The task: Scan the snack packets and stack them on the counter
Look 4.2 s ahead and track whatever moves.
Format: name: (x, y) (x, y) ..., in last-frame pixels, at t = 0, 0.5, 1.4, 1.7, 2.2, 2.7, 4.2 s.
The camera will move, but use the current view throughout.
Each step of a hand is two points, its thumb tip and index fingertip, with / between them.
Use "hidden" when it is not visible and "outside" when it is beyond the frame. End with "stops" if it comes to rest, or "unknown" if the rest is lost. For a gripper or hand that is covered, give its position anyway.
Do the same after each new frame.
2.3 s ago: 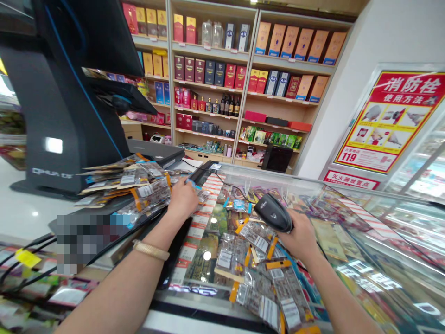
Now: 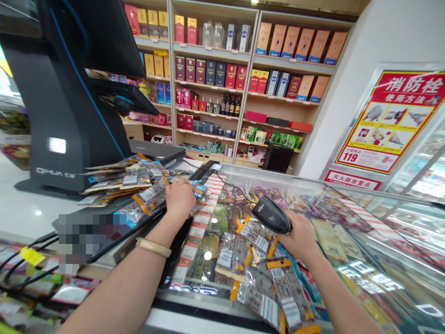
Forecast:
black handheld barcode scanner: (271, 214) (273, 212) (272, 217) (268, 223) (272, 220) (272, 217) (266, 222)
orange-edged snack packet: (257, 237) (258, 236) (241, 211) (239, 206) (212, 181) (171, 189) (171, 189)
cream-edged snack packet: (231, 256) (231, 256) (231, 256) (231, 256) (231, 256) (231, 256) (234, 199)
left hand: (189, 191)/(195, 193) (242, 231)/(247, 215) (240, 220)/(238, 191) (241, 218)/(238, 189) (216, 189)/(214, 171) (213, 199)/(216, 190) (229, 207)/(230, 197)
right hand: (277, 225)/(273, 217) (276, 224)/(276, 218) (274, 227)/(271, 219) (270, 232)/(265, 221) (273, 229)/(271, 221) (275, 227)/(272, 219) (270, 230)/(266, 221)

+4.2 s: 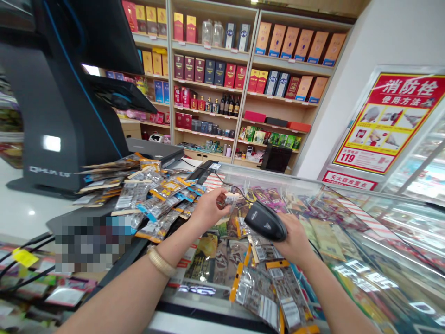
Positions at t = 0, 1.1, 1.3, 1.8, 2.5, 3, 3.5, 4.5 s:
black handheld barcode scanner: (265, 222) (273, 214) (273, 215) (273, 214) (274, 213) (277, 211) (276, 211) (279, 208)
orange-edged snack packet: hidden (248, 227) (248, 226) (236, 193) (200, 173) hidden hidden hidden
cream-edged snack packet: hidden hidden hidden (249, 216) (249, 216) (249, 216) (251, 216) (245, 183)
left hand: (228, 207)/(229, 197) (244, 242)/(246, 217) (242, 236)/(247, 218) (225, 202)/(233, 186) (198, 183)/(197, 170) (212, 194)/(213, 179) (244, 236)/(252, 234) (236, 199)/(235, 190)
right hand: (269, 230)/(265, 221) (277, 224)/(277, 223) (277, 224)/(277, 222) (277, 224)/(276, 221) (277, 223)/(276, 221) (278, 221)/(280, 221) stops

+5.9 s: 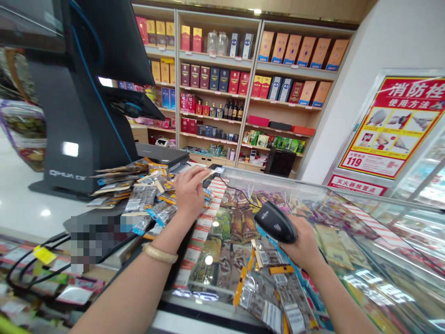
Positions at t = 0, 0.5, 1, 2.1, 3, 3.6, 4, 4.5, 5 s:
black handheld barcode scanner: (275, 223) (280, 217) (282, 215) (272, 225) (276, 222) (280, 217) stops
cream-edged snack packet: (207, 173) (173, 180) (168, 184) stops
cream-edged snack packet: (266, 253) (266, 253) (269, 252) (230, 213) (219, 194) (201, 220) (200, 216) stops
orange-edged snack packet: hidden hidden hidden (264, 257) (264, 257) (264, 257) (265, 257) (245, 208) (242, 201)
left hand: (200, 182)/(209, 176) (202, 184)/(200, 171) (268, 273)/(263, 242) (227, 187)/(238, 192) (223, 186)/(225, 182) (202, 193)/(205, 185) (262, 277)/(268, 246) (238, 221)/(246, 201) (235, 212)/(241, 193)
right hand: (280, 232)/(276, 223) (284, 227)/(283, 225) (284, 225)/(285, 224) (274, 234)/(273, 229) (277, 232)/(277, 225) (283, 228)/(282, 223) (283, 227)/(283, 224) (284, 227)/(283, 223) (283, 227)/(281, 220)

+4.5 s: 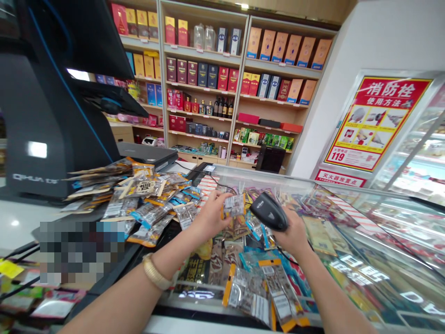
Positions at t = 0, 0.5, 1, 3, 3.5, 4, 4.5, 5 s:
black handheld barcode scanner: (268, 212) (268, 211) (268, 212) (255, 225) (260, 219) (271, 211) stops
orange-edged snack packet: (234, 205) (231, 198) (145, 172) hidden hidden hidden hidden hidden
large orange-edged snack packet: (249, 295) (249, 295) (249, 295) (226, 213) (152, 174) (155, 183) stops
large orange-edged snack packet: (282, 294) (282, 294) (282, 294) (282, 294) (282, 294) (282, 294) (282, 299) (228, 245)
left hand: (228, 218)/(235, 199) (224, 210)/(230, 191) (173, 181)/(154, 165) (224, 199)/(218, 211) (165, 174)/(164, 165) (212, 195)/(217, 191) outside/(297, 306) (241, 251)/(227, 228)
right hand: (272, 221)/(271, 218) (271, 221)/(269, 215) (271, 222)/(269, 216) (262, 233)/(257, 226) (267, 229)/(262, 222) (273, 221)/(272, 218) stops

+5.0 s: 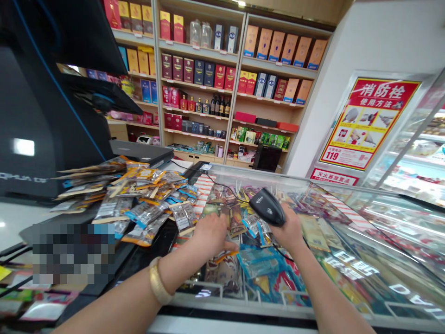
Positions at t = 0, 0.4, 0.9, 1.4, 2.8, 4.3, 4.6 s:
black handheld barcode scanner: (267, 207) (266, 208) (266, 210) (258, 216) (278, 200) (271, 202) (272, 202)
large orange-edged snack packet: (224, 243) (223, 242) (225, 238) (216, 197) (184, 209) hidden hidden
blue-edged snack packet: (251, 224) (251, 224) (251, 224) hidden (265, 223) (186, 194) (189, 195)
left hand: (237, 249)/(224, 226) (218, 264)/(232, 242) (229, 238)/(230, 232) (211, 187)/(209, 193) (273, 250)/(265, 223) (185, 202)/(175, 189) (196, 207)/(191, 187)
right hand: (269, 217)/(270, 214) (268, 218)/(270, 217) (269, 219)/(268, 215) (263, 225)/(260, 218) (280, 211)/(281, 202) (274, 214)/(273, 211) (273, 213)/(273, 209)

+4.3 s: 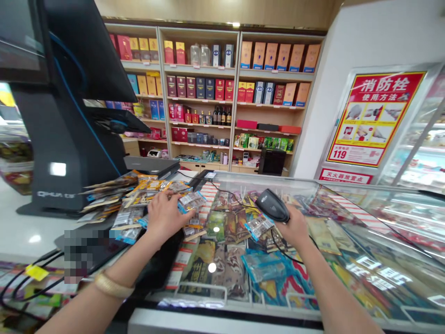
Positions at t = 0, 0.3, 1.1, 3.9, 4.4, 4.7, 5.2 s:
black handheld barcode scanner: (273, 205) (273, 205) (272, 205) (255, 224) (251, 227) (248, 231) (251, 231)
blue-edged snack packet: (191, 201) (193, 202) (185, 210) hidden hidden hidden hidden
blue-edged snack packet: (259, 225) (259, 225) (246, 219) (183, 197) stops
left hand: (190, 208)/(181, 197) (200, 213)/(195, 195) (239, 230)/(243, 209) unknown
right hand: (275, 217)/(275, 214) (274, 215)/(275, 212) (275, 215)/(275, 210) (259, 233)/(258, 226) (258, 236)/(253, 226) (258, 239)/(252, 231) (261, 239)/(253, 230)

